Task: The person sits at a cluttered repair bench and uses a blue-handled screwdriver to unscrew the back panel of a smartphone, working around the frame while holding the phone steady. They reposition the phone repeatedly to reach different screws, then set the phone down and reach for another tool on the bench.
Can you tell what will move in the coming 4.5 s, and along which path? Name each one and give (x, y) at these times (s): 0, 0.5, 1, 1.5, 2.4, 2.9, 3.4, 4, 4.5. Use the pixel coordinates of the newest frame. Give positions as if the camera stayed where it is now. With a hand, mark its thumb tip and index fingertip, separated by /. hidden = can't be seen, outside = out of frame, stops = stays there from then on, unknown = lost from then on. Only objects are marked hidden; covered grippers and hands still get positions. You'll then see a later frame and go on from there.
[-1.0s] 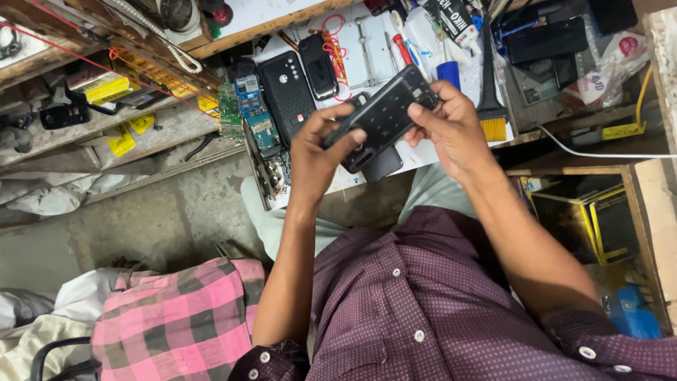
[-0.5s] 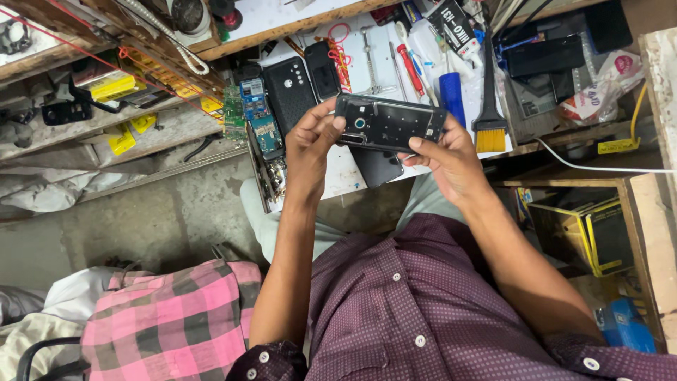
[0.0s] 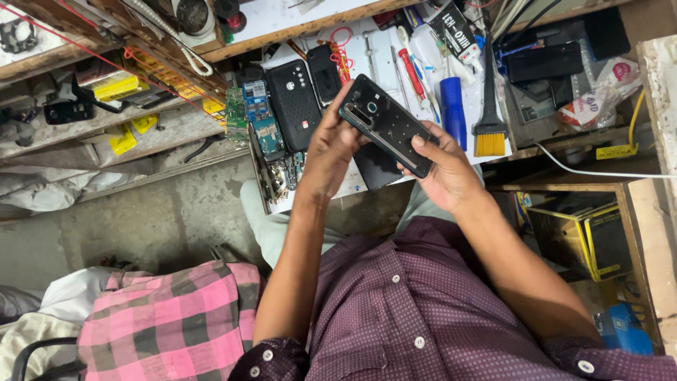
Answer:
black smartphone with teal edges: (388, 125) (370, 127) (391, 129) (393, 134) (387, 141) (392, 141) (391, 147) (397, 124) (345, 138)
left hand: (350, 130)/(349, 82) (377, 128)/(336, 75) (371, 132)/(348, 87) (375, 140)/(349, 93) (366, 150)/(346, 100) (370, 153)/(349, 102) (368, 150)/(349, 104) (369, 148)/(351, 112) (333, 142)/(362, 122)
right hand: (417, 141)/(412, 128) (385, 166)/(397, 110) (402, 140)/(395, 101) (401, 137)/(391, 103) (411, 118)/(366, 141) (419, 118)/(373, 142) (399, 141)/(386, 114) (397, 126)/(409, 94) (353, 187)/(349, 158)

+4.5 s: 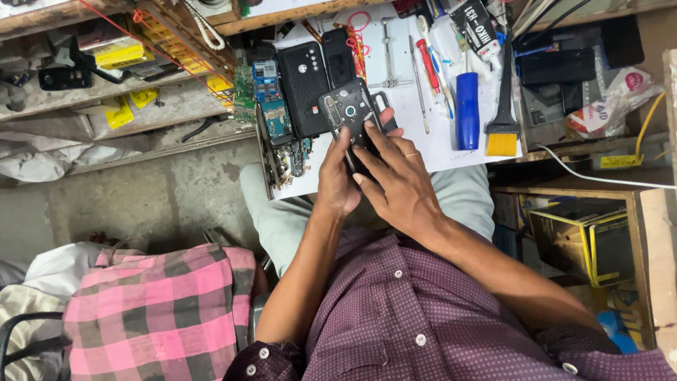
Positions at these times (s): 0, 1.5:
black smartphone with teal edges: (355, 127) (349, 150)
left hand: (343, 130)/(375, 112) (348, 144)/(358, 126)
right hand: (360, 178)/(358, 148) (439, 76)/(430, 62)

